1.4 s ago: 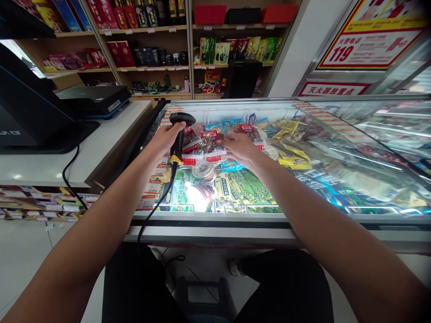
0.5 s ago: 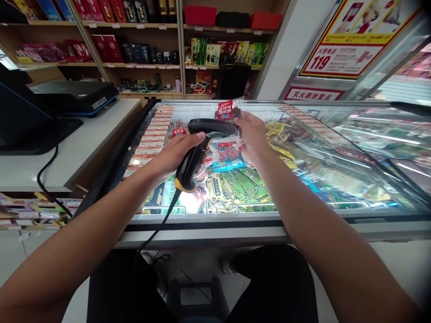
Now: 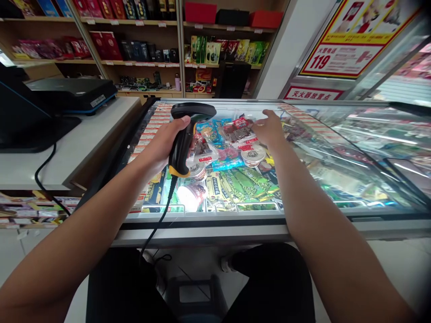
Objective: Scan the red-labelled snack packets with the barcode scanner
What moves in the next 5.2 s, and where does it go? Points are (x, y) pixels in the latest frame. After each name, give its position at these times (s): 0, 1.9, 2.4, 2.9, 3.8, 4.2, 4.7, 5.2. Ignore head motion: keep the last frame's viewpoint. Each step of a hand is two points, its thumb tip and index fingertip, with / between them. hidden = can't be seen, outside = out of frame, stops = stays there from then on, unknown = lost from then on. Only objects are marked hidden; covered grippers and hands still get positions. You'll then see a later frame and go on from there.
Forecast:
black and yellow barcode scanner: (185, 133) (195, 148) (170, 133) (176, 135) (187, 137) (186, 137) (181, 141) hidden
red-labelled clear snack packet: hidden (231, 120) (240, 133) (240, 133) (240, 133) (240, 133) hidden hidden
red-labelled clear snack packet: hidden hidden (185, 140) (190, 144) (213, 109) (230, 105) (234, 132) (243, 129)
left hand: (189, 114)/(195, 132) (206, 135)/(206, 154) (178, 118)/(176, 131) unknown
right hand: (252, 125)/(261, 111) (241, 111)/(236, 112) (253, 117)/(257, 107) (202, 140)/(200, 143) (222, 123)/(222, 117) (243, 116)/(241, 110) (234, 129)/(231, 127) (203, 158)/(213, 156)

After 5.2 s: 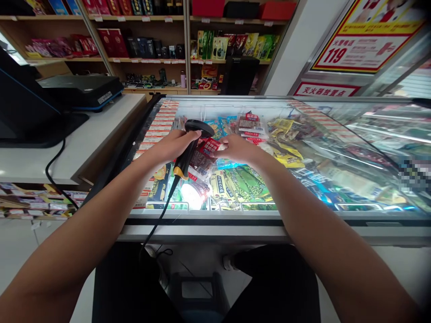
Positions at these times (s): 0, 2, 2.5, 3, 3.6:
black and yellow barcode scanner: hidden (183, 136) (187, 139) (192, 135) (199, 142)
red-labelled clear snack packet: (204, 156) (248, 125) (248, 125) hidden hidden
red-labelled clear snack packet: hidden (194, 145) (198, 143) (221, 125) (233, 111)
right hand: (209, 156)/(218, 154) (209, 147)/(209, 136) (206, 141)/(208, 135) (227, 120)/(225, 117) (240, 112)/(238, 110)

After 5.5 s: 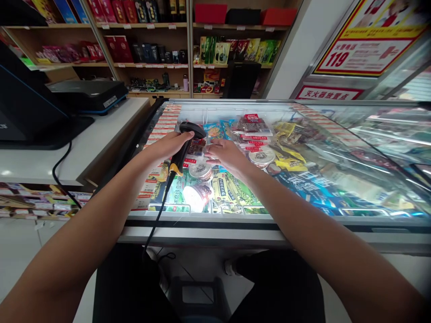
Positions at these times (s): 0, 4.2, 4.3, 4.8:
red-labelled clear snack packet: (198, 147) (260, 124) stops
right hand: (204, 148)/(206, 141) (277, 111)/(279, 108) (273, 113)/(277, 108) (288, 93)/(296, 89)

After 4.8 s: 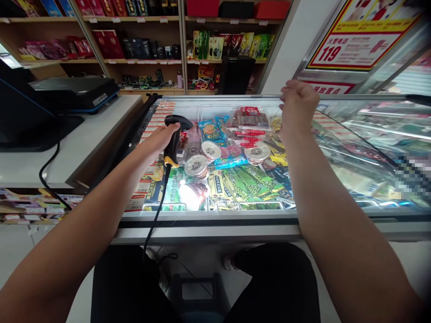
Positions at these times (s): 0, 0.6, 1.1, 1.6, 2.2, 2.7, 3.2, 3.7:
black and yellow barcode scanner: (174, 136) (181, 142) (184, 133) (192, 141) (188, 137) (191, 136) (196, 139) (207, 131)
red-labelled clear snack packet: hidden (191, 143) (209, 121) (221, 106) (230, 98) (250, 114) stops
left hand: (179, 123)/(179, 131) (187, 125)/(189, 137) (189, 115)/(194, 133) (201, 127)/(196, 144) (196, 122)/(194, 140) (198, 146)/(194, 146) (204, 150)/(198, 144) (214, 153)/(211, 136)
right hand: (281, 87)/(289, 82) (198, 145)/(198, 143) (216, 127)/(214, 117) (226, 113)/(225, 110) (241, 103)/(238, 101) unknown

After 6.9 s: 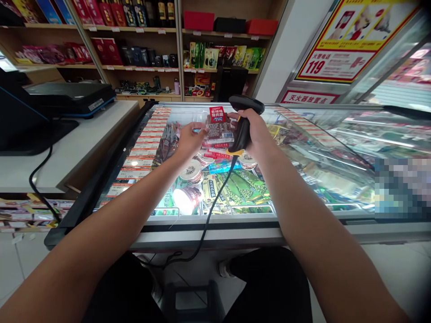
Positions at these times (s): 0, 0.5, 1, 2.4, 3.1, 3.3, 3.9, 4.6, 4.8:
black and yellow barcode scanner: (242, 124) (243, 112) (251, 113) (222, 136) (245, 130) (244, 129) (223, 145) (224, 144) (243, 129)
red-labelled clear snack packet: hidden hidden (206, 128) (206, 128) (206, 128) (206, 128) (166, 119) (160, 119) (152, 137)
red-labelled clear snack packet: (218, 128) (208, 124) (185, 110) (154, 132) (142, 145) (142, 145) hidden hidden hidden
left hand: (208, 128)/(206, 127) (196, 124)/(197, 126) (171, 110)/(171, 113) (142, 130)/(140, 123) (193, 149)/(199, 137) (201, 151)/(204, 140) (170, 127)/(164, 122) (159, 127)/(157, 120) (150, 136)/(149, 135)
right hand: (237, 108)/(230, 113) (242, 93)/(231, 103) (244, 96)/(242, 110) (210, 127)/(210, 132) (233, 120)/(234, 123) (234, 116)/(233, 120) (205, 136)/(208, 141) (209, 135)/(212, 144) (232, 122)/(231, 123)

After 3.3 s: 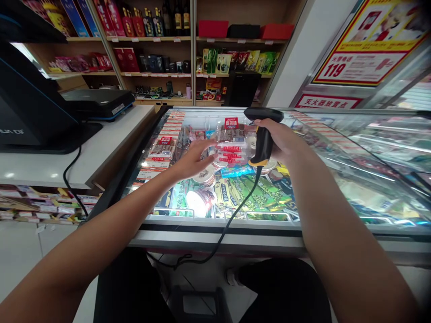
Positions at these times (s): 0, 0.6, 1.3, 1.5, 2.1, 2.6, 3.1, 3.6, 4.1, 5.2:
black and yellow barcode scanner: (263, 135) (242, 150) (243, 150) (261, 135) (261, 135) (246, 139) (239, 154) (240, 153) hidden (242, 143)
red-labelled clear snack packet: hidden hidden hidden hidden hidden hidden hidden hidden (229, 137) (201, 131)
red-labelled clear snack packet: hidden hidden hidden (232, 137) (232, 137) (211, 138) (189, 124) (188, 124) (172, 137) hidden
red-labelled clear snack packet: (231, 133) (190, 125) (182, 124) (171, 141) (165, 146) (165, 146) hidden hidden hidden hidden
left hand: (218, 155)/(221, 144) (189, 131)/(184, 126) (177, 131)/(176, 125) (167, 139)/(166, 138) (217, 156)/(220, 150) (209, 149)/(208, 143) (190, 140)/(189, 134) (189, 140)/(187, 134) (171, 140)/(168, 140) (196, 132)/(194, 129)
right hand: (252, 122)/(251, 126) (225, 141)/(226, 146) (228, 140)/(231, 149) (250, 127)/(249, 129) (250, 126)/(250, 128) (236, 127)/(234, 127) (222, 146)/(229, 153) (224, 145)/(232, 154) unknown

